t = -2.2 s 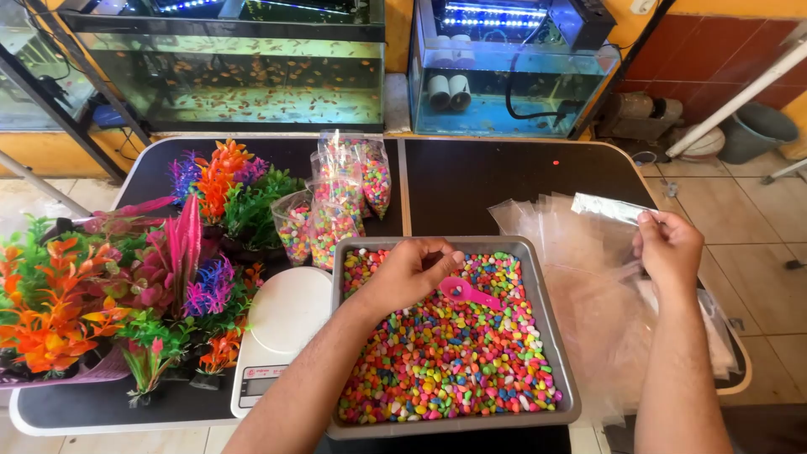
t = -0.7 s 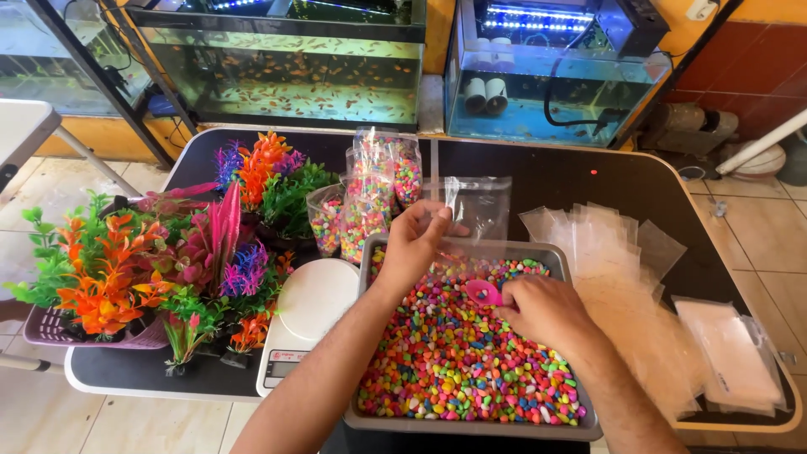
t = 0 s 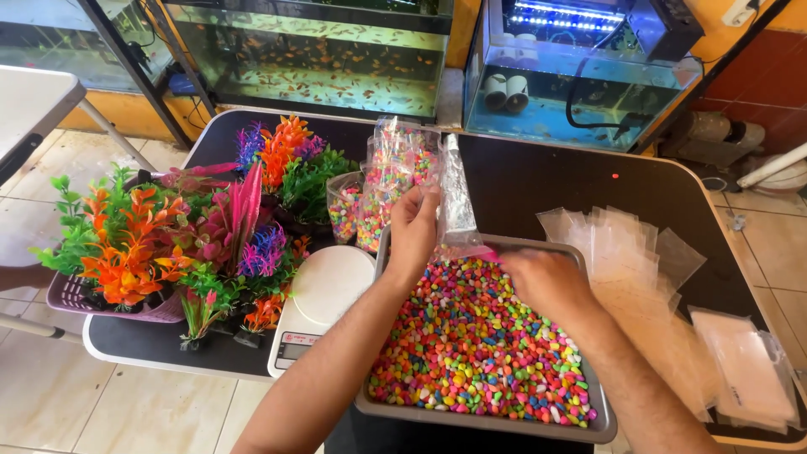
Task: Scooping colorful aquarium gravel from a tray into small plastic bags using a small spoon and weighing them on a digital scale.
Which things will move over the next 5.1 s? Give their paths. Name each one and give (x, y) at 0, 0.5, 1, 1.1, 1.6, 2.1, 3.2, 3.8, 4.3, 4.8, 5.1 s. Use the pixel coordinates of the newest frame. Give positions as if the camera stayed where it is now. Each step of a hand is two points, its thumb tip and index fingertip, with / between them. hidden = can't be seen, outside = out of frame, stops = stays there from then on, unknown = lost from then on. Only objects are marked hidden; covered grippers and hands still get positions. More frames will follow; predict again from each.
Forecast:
clear plastic bag: (456, 195) (457, 201) (456, 199) (460, 201) (482, 208) (517, 253) (519, 286) (522, 285) (507, 296) (483, 288) (477, 277)
small pink spoon: (488, 255) (500, 282) (496, 315) (490, 322) (499, 312) (584, 242) (558, 272) (582, 258) (574, 275) (542, 260) (543, 260)
left hand: (435, 194)/(442, 207) (443, 196)/(446, 213) (443, 200)/(451, 212) (444, 197)/(451, 208) (465, 198)/(470, 209) (508, 252)/(507, 251) (532, 345)/(538, 237) (520, 283)/(525, 280) (517, 273)/(534, 268) (503, 237)/(516, 243) (481, 223)/(498, 237)
right hand: (511, 275)/(498, 277) (523, 300)/(508, 302) (502, 316)/(494, 324) (490, 318)/(479, 332) (514, 308)/(496, 316) (594, 237)/(578, 250) (560, 270)/(549, 288) (594, 253)/(581, 273) (577, 272)/(562, 278) (547, 261)/(530, 275) (550, 266)/(536, 273)

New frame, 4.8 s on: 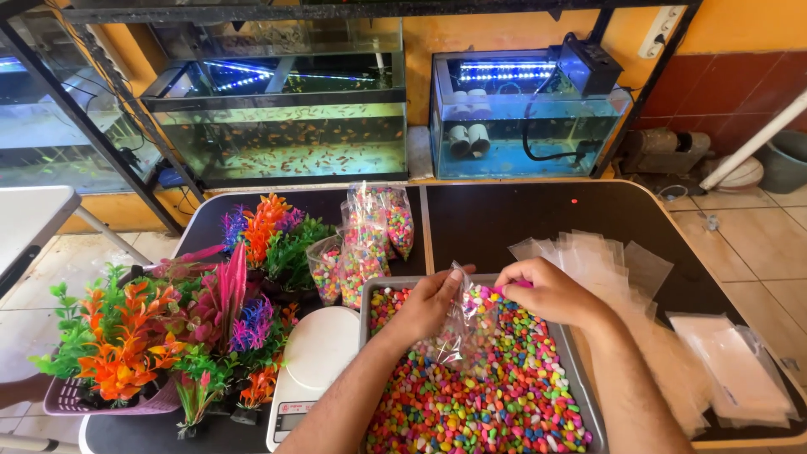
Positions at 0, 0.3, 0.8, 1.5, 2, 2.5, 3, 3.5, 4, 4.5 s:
clear plastic bag: (459, 324) (455, 315) (468, 305) (463, 299) (463, 285) (468, 267) (466, 241) (480, 241) (493, 246) (478, 242)
small pink spoon: (504, 289) (508, 289) (500, 274) (492, 276) (562, 258) (531, 274) (538, 273) (532, 267) (519, 276) (534, 270)
left hand: (467, 273)/(482, 277) (448, 264)/(467, 274) (489, 319)/(481, 254) (453, 263)/(481, 262) (431, 252)/(468, 245) (484, 310)/(495, 285) (475, 294)/(475, 275) (475, 292)/(466, 277) (470, 278)/(461, 269) (455, 268)/(460, 268)
right hand: (509, 289)/(497, 305) (514, 293)/(504, 302) (503, 272)/(496, 269) (493, 278)/(490, 269) (585, 235)/(564, 246) (492, 275)/(498, 285) (503, 270)/(504, 278) (502, 274)/(503, 266) (495, 287)/(495, 281) (507, 275)/(507, 272)

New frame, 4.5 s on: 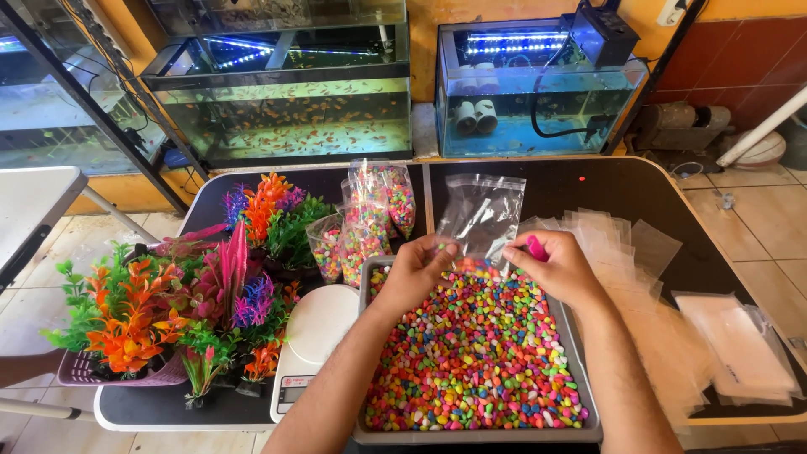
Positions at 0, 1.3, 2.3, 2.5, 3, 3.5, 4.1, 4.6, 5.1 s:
clear plastic bag: (479, 221) (463, 291) (447, 296) (448, 295) (451, 300) (453, 302) (464, 294) (458, 295) (457, 286)
small pink spoon: (536, 248) (510, 344) (501, 357) (502, 346) (508, 320) (520, 327) (534, 324) stops
left hand: (456, 247)/(461, 247) (457, 254)/(459, 258) (455, 254)/(445, 257) (455, 257)/(447, 256) (446, 272)/(456, 232) (454, 284)/(470, 280) (456, 274)/(465, 269) (440, 285)/(438, 281) (430, 267)/(442, 270)
right hand: (508, 254)/(509, 251) (513, 326)/(511, 340) (502, 340)/(495, 351) (510, 322)/(499, 331) (517, 301)/(502, 303) (529, 308)/(513, 311) (549, 303)/(531, 304) stops

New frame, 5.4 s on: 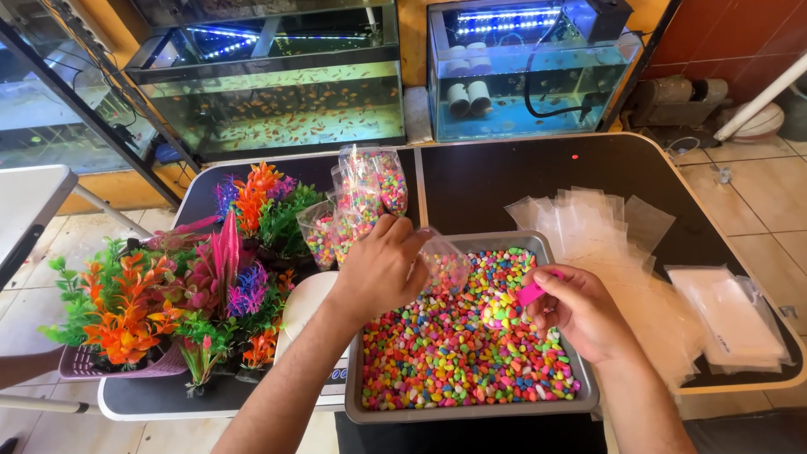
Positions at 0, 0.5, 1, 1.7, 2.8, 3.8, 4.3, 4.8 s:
clear plastic bag: (441, 264) (440, 270) (447, 272) (457, 272) (444, 258) (440, 261) (433, 259) (417, 239)
small pink spoon: (525, 296) (507, 291) (500, 263) (489, 252) (495, 230) (484, 242) (494, 248) (497, 248)
left hand: (422, 258)/(427, 242) (429, 256)/(417, 246) (432, 274)/(434, 268) (445, 283)/(449, 277) (425, 264)/(428, 259) (421, 263)/(424, 259) (437, 319)/(457, 236) (440, 294)/(447, 265)
right hand: (540, 277)/(523, 279) (521, 271)/(505, 275) (518, 247)/(502, 248) (498, 233)/(488, 236) (516, 221)/(499, 220) (456, 260)/(454, 255) (454, 234)/(454, 237) (458, 264)/(460, 252)

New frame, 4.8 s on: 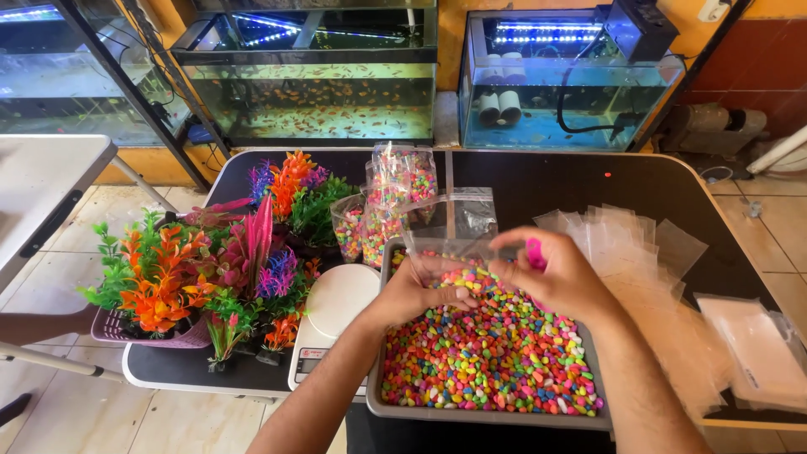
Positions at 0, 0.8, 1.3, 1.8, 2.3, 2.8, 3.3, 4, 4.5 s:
clear plastic bag: (451, 240) (451, 231) (455, 229) (462, 235) (470, 247) (486, 272) (484, 271) (484, 264) (484, 264)
small pink spoon: (535, 256) (548, 283) (520, 312) (479, 342) (522, 304) (560, 236) (530, 242) (533, 247) (613, 251)
left hand: (470, 296)/(479, 269) (456, 277)/(457, 249) (455, 273)/(455, 248) (457, 277)/(455, 254) (470, 286)/(469, 259) (474, 304)/(485, 278) (476, 306)/(482, 283) (479, 304)/(486, 281) (472, 302)/(480, 284)
right hand: (494, 268)/(495, 256) (536, 240)/(512, 252) (524, 294)/(519, 309) (471, 331)/(470, 351) (536, 275)/(518, 289) (578, 215)/(559, 228) (537, 217)/(520, 232) (535, 231)/(518, 239) (639, 213)/(626, 244)

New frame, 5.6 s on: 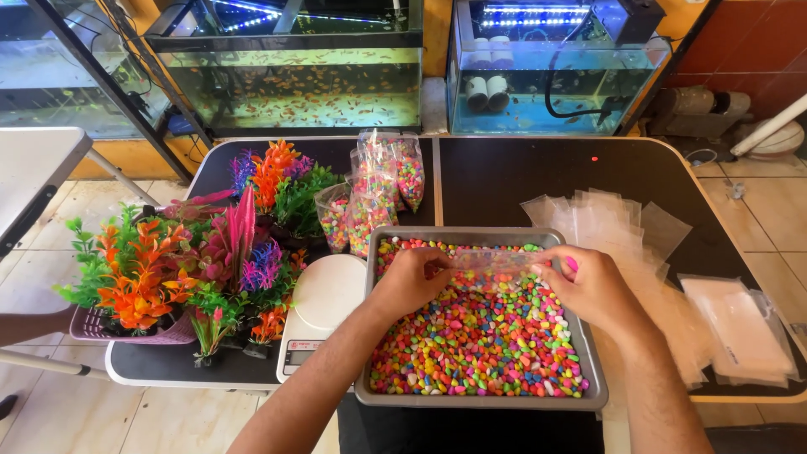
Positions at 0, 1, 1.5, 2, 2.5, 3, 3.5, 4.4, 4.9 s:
small pink spoon: (570, 266) (575, 329) (508, 334) (507, 323) (534, 240) (533, 243) (514, 244) (510, 321) (497, 325)
left hand: (450, 272)/(455, 267) (464, 235)/(461, 245) (468, 239)/(466, 239) stops
right hand: (544, 278)/(535, 267) (583, 326)/(573, 323) (510, 324)/(500, 328) (518, 305)/(503, 312) (547, 224)/(534, 226) (544, 232)/(536, 230) (517, 235)/(506, 232) (514, 310)/(505, 316) (505, 307)/(493, 316)

